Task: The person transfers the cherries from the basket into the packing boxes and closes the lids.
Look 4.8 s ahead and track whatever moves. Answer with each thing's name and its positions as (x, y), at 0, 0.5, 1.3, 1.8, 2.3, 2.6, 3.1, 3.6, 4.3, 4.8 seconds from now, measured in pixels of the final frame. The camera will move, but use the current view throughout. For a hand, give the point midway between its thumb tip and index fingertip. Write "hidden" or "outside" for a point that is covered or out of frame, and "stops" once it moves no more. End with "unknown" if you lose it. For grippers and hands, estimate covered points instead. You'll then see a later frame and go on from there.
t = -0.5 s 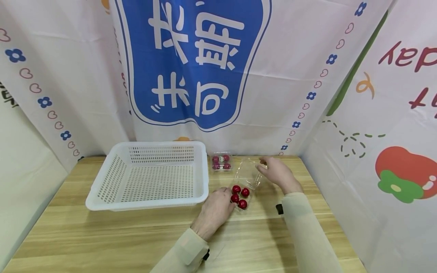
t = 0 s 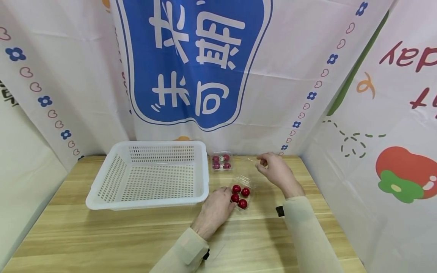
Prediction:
left hand: (226, 198) (226, 197) (232, 184) (232, 191) (230, 195) (229, 195) (228, 194) (228, 191) (225, 183) (227, 180)
right hand: (251, 162) (250, 173) (244, 182) (241, 190) (243, 189) (242, 185) (246, 186) (246, 187) (250, 186) (251, 187)

